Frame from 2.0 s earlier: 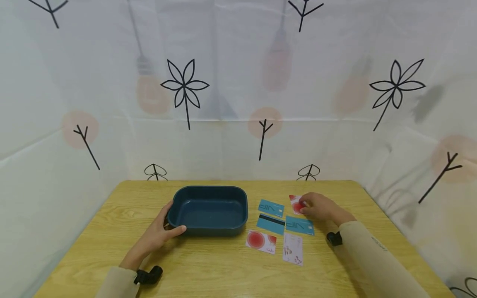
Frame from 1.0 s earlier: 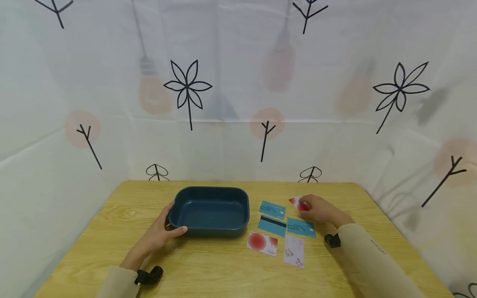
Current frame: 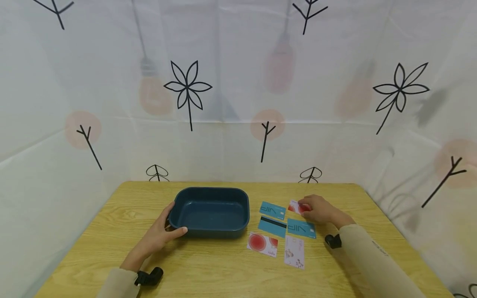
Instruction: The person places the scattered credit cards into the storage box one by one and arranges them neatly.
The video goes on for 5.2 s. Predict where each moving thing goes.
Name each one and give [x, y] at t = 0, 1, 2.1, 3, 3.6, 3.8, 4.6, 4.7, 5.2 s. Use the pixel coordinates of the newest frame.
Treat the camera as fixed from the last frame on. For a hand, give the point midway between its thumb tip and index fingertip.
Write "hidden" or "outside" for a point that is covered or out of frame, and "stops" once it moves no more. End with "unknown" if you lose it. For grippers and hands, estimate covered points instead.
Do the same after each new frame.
red and white card: [300, 208] [299, 209] [299, 208] [299, 205] [288, 200] [284, 197] [261, 191] [258, 191] [242, 190]
right hand: [307, 209] [311, 211] [309, 211] [306, 208] [295, 202] [291, 200] [268, 194] [265, 194] [248, 194]

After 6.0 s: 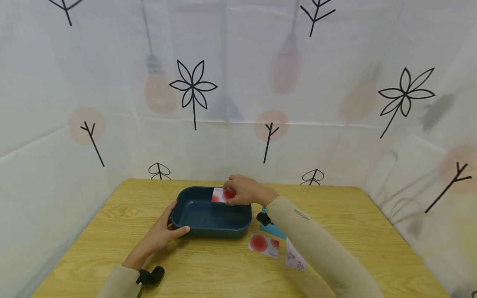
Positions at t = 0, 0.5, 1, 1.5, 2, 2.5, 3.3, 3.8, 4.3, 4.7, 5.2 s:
red and white card: [224, 195] [216, 194] [210, 195] [206, 196] [200, 203] [198, 206] [198, 209] stops
right hand: [231, 198] [223, 196] [218, 197] [212, 199] [206, 205] [204, 210] [206, 210] [207, 210] [208, 199] [216, 197] [231, 198]

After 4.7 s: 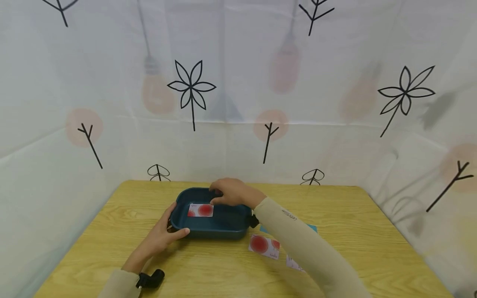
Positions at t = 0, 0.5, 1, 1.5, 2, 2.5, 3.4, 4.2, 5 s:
right hand: [216, 198] [230, 199] [247, 204] [266, 208] [286, 207] [300, 211] [308, 226] [311, 233] [314, 232]

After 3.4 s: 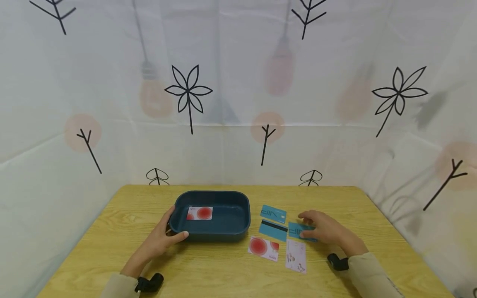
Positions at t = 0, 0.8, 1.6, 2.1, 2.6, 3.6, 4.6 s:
teal VIP card: [302, 231] [301, 232] [301, 231] [302, 230] [302, 230] [303, 227] [303, 221]
right hand: [306, 227] [310, 234] [313, 233] [314, 233] [314, 232] [311, 229] [312, 222]

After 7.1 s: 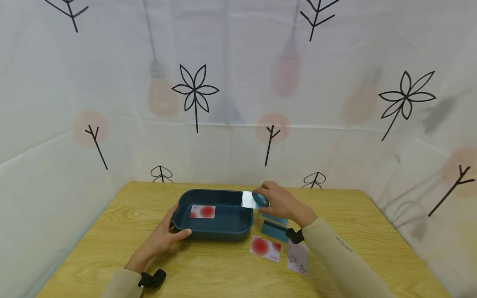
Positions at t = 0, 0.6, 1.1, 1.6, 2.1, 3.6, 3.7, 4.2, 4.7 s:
teal VIP card: [255, 199] [243, 201] [235, 205] [230, 209] [228, 210] stops
right hand: [262, 203] [250, 204] [243, 207] [237, 211] [235, 213] stops

